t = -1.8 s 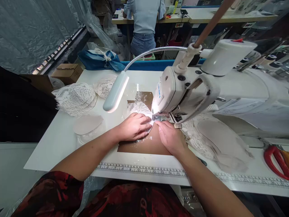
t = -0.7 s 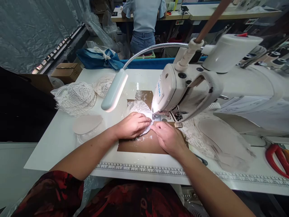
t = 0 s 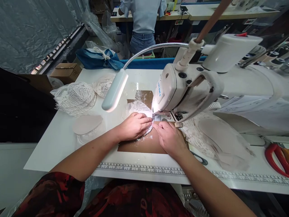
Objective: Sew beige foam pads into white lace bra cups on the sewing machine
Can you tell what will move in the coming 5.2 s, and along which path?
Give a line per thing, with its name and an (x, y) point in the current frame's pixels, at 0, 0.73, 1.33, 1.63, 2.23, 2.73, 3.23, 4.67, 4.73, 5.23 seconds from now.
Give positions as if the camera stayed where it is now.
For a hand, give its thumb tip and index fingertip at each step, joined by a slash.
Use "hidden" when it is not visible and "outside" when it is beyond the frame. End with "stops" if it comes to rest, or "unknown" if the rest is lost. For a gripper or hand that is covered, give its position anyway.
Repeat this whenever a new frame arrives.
white lace bra cup with beige pad: (140, 113) (140, 113) (140, 112) (140, 112) (139, 112) (140, 111) (140, 111) (131, 110) (127, 106) (127, 106)
white lace bra cup with beige pad: (88, 126) (88, 126) (88, 126) (88, 126) (88, 126) (88, 126) (88, 126) (88, 126) (88, 126) (120, 159)
left hand: (150, 129)/(154, 123) (148, 131)/(148, 129) (148, 130)/(148, 130) (148, 131)/(151, 129) (150, 129)/(154, 124) (149, 125)/(151, 121) (149, 129)/(153, 125) (128, 116)/(127, 110) (118, 114)/(114, 108) (116, 150)/(117, 141)
right hand: (162, 131)/(153, 125) (161, 132)/(153, 126) (162, 133)/(151, 130) (162, 134)/(152, 132) (161, 132)/(152, 129) (162, 128)/(154, 121) (161, 131)/(153, 127) (160, 129)/(155, 124) stops

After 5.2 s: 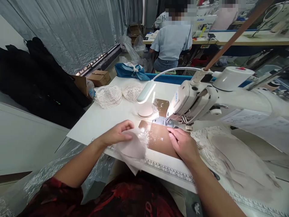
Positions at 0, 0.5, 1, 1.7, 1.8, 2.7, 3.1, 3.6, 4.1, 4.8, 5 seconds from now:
white lace bra cup with beige pad: (133, 148) (155, 139) (157, 141) (154, 144) (154, 143) (153, 138) (152, 136) (152, 136) (152, 135) stops
left hand: (134, 136)/(135, 131) (158, 128)/(161, 123) (160, 131)/(156, 127) (163, 136)/(165, 128) (162, 135)/(165, 127) (162, 138)/(165, 131) (162, 136)/(161, 132) (161, 134)/(161, 131) (160, 135)/(165, 131) (161, 133)/(165, 127) (162, 131)/(165, 126)
right hand: (172, 134)/(167, 129) (165, 140)/(169, 148) (165, 138)/(167, 142) (167, 135)/(166, 130) (168, 134)/(167, 130) (174, 133)/(170, 128) (174, 135)/(166, 131) (174, 136)/(165, 131) (174, 136)/(165, 132) (174, 134)/(166, 128) (174, 135)/(166, 128)

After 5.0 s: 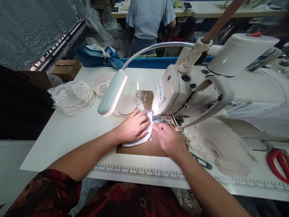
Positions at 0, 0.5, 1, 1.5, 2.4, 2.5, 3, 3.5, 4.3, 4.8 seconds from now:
white lace bra cup with beige pad: (140, 133) (139, 132) (141, 131) (142, 130) (141, 129) (141, 129) (142, 125) (142, 121) (141, 118) (141, 118)
left hand: (149, 131)/(151, 124) (148, 133)/(153, 128) (149, 131)/(153, 124) (147, 129)/(150, 128) (145, 129)/(150, 128) (145, 129)/(150, 127) (147, 125)/(152, 121) (146, 124)/(150, 118) (146, 126)/(142, 128) (144, 134)/(151, 127)

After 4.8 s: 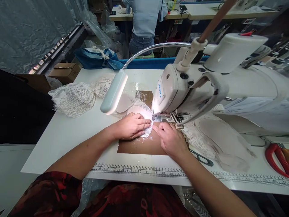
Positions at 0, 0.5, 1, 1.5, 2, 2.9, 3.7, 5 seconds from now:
white lace bra cup with beige pad: (141, 118) (140, 116) (140, 114) (140, 114) (140, 113) (139, 111) (138, 109) (142, 126)
left hand: (145, 133)/(151, 126) (146, 129)/(151, 121) (145, 132)/(151, 128) (146, 134)/(151, 131) (147, 132)/(152, 127) (147, 127)/(153, 121) (148, 124)/(150, 117) (148, 128)/(153, 123)
right hand: (163, 132)/(153, 127) (164, 130)/(154, 123) (164, 136)/(151, 131) (163, 136)/(152, 134) (162, 136)/(152, 133) (163, 132)/(153, 127) (164, 131)/(153, 124) (158, 137)/(154, 135)

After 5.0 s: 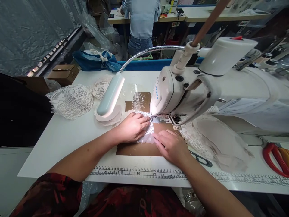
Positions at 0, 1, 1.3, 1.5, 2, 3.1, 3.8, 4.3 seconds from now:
white lace bra cup with beige pad: (141, 128) (137, 113) (137, 112) (134, 114) (143, 148) (136, 160) (137, 162) (136, 164)
black thread snips: (200, 159) (200, 159) (200, 159) (200, 159) (183, 151) (164, 143) (154, 145) (153, 145)
left hand: (147, 130)/(151, 124) (142, 122)/(148, 117) (144, 123)/(147, 115) (144, 125)/(145, 115) (142, 162)/(146, 163) (150, 147)/(150, 144) (151, 149)/(148, 148) (151, 151)/(141, 151)
right hand: (157, 138)/(153, 137) (156, 131)/(151, 125) (155, 131)/(150, 124) (155, 134)/(150, 125) (187, 155)/(181, 146) (164, 147)/(156, 136) (151, 148)/(148, 142) (150, 148)/(147, 143)

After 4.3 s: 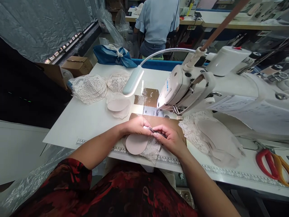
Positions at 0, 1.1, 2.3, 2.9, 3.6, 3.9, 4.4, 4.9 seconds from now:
white lace bra cup with beige pad: (141, 145) (145, 143) (148, 144) (144, 144) (146, 147) (147, 147) (146, 136) (147, 132)
black thread snips: (157, 132) (162, 132) (166, 135) (161, 133) (158, 134) (161, 134) (168, 130) (158, 127)
left hand: (156, 135)/(146, 136) (152, 132)/(149, 131) (140, 136)/(140, 134) (150, 133)/(148, 131) unknown
right hand: (154, 134)/(152, 131) (155, 133)/(156, 133) (157, 137)/(158, 138) (159, 134)/(155, 129) (156, 134)/(153, 133) (156, 135)/(155, 128) (163, 128)/(167, 133) (163, 127)/(155, 119)

